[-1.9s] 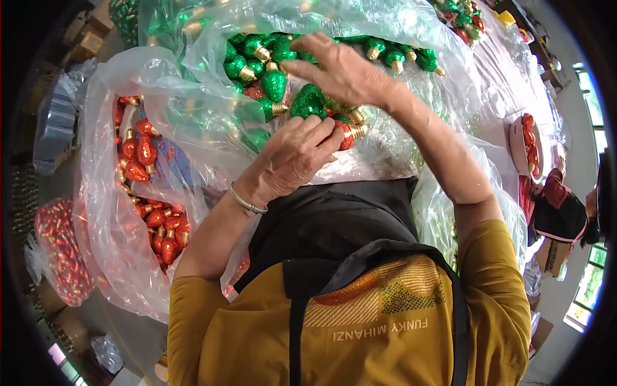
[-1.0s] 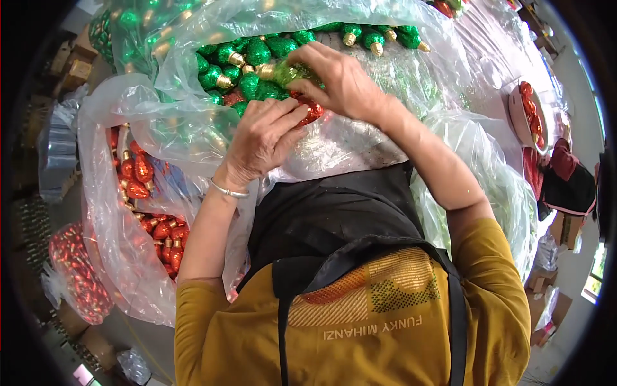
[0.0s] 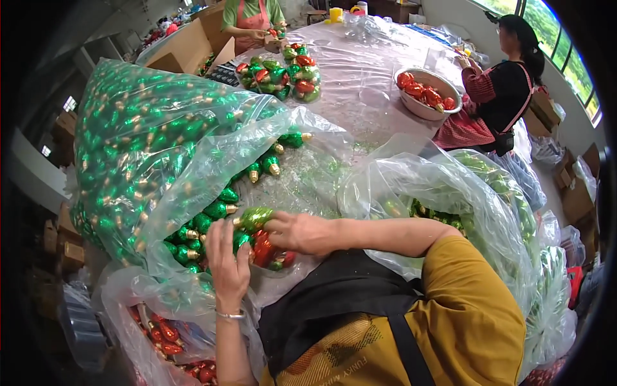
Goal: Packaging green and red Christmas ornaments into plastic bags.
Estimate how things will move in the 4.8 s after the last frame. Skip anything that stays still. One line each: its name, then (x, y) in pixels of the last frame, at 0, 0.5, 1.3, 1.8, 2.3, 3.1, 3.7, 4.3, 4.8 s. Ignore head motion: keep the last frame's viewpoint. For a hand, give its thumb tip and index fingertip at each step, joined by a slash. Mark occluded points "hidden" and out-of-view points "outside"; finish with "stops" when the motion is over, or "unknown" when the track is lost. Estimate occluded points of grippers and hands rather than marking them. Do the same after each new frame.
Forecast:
clear tub filled with mixed ornaments: (262, 241) (340, 71) (308, 72) (308, 72) (308, 72) (308, 72) (308, 72) (308, 72) hidden
clear plastic tub: (376, 101) (374, 99) (372, 97) (313, 231) (276, 232) (276, 232) (276, 232) (283, 233) (280, 239)
red glitter bulb ornament: hidden hidden hidden hidden (166, 349) hidden hidden hidden (250, 261)
dark green glitter bulb ornament: hidden hidden hidden hidden hidden hidden (206, 229) (272, 260) (272, 260)
lime glitter bulb ornament: hidden hidden hidden hidden hidden hidden (280, 204) (270, 231) (265, 238)
left hand: (240, 244)/(227, 227) (196, 277)/(192, 272) (203, 260)/(200, 258) (203, 280)/(199, 277) (172, 340)/(161, 341) (219, 244)/(209, 240) (216, 236)/(193, 214) (271, 236)/(262, 211) (258, 256)/(249, 241)
right hand: (290, 246)/(278, 238) (347, 79)/(348, 72) (365, 80)/(369, 75) (326, 241)/(325, 229) (312, 213)/(303, 201) (431, 228)/(430, 217) (288, 218)/(278, 189) (288, 236)/(285, 227) (284, 233)/(282, 227)

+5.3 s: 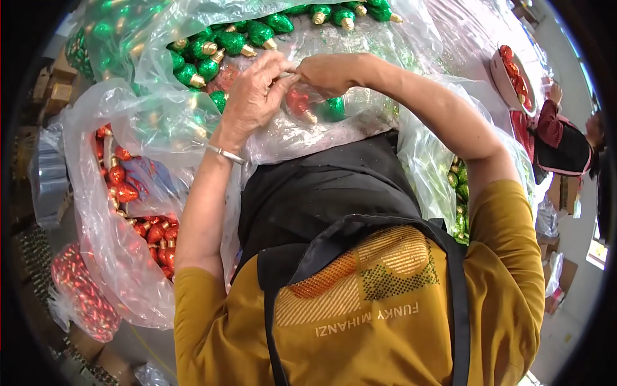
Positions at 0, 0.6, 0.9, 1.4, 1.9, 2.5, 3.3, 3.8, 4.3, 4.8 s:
clear plastic tub: (316, 98) (321, 100) (320, 101) (324, 100) (330, 94) (319, 91) (285, 133) (301, 122) stops
red glitter bulb ornament: (299, 102) (299, 102) (299, 102) (299, 102) (299, 102) (299, 102) (287, 119) (281, 114) stops
dark green glitter bulb ornament: (331, 109) (331, 109) (331, 109) (331, 109) (331, 109) (331, 109) (300, 144) (297, 139) stops
lime glitter bulb ornament: (315, 79) (310, 79) (318, 83) (330, 90) (341, 97) (311, 77) (299, 123) (313, 117) stops
lime glitter bulb ornament: hidden hidden hidden hidden hidden hidden (461, 173) (479, 142) (437, 118) (367, 91)
dark green glitter bulb ornament: hidden hidden hidden hidden hidden hidden hidden (279, 25) (255, 34) (344, 35)
red glitter bulb ornament: hidden hidden hidden hidden hidden hidden hidden hidden (171, 233) (149, 155)
left hand: (292, 78)/(291, 67) (292, 77)/(290, 67) (298, 85)/(296, 73) (296, 80)/(294, 73) (304, 85)/(303, 75) (292, 88)/(292, 83) (241, 124)/(242, 116) (123, 192)/(123, 191) (185, 232)/(178, 224) (175, 178)/(146, 149)
right hand: (318, 94)/(314, 86) (335, 104)/(332, 99) (333, 103)/(329, 98) (317, 91)/(317, 86) (341, 92)/(335, 84) (327, 85)/(327, 85) (461, 182)/(458, 173) (467, 137)/(469, 137) (262, 48)/(271, 28) (349, 60)/(342, 37)

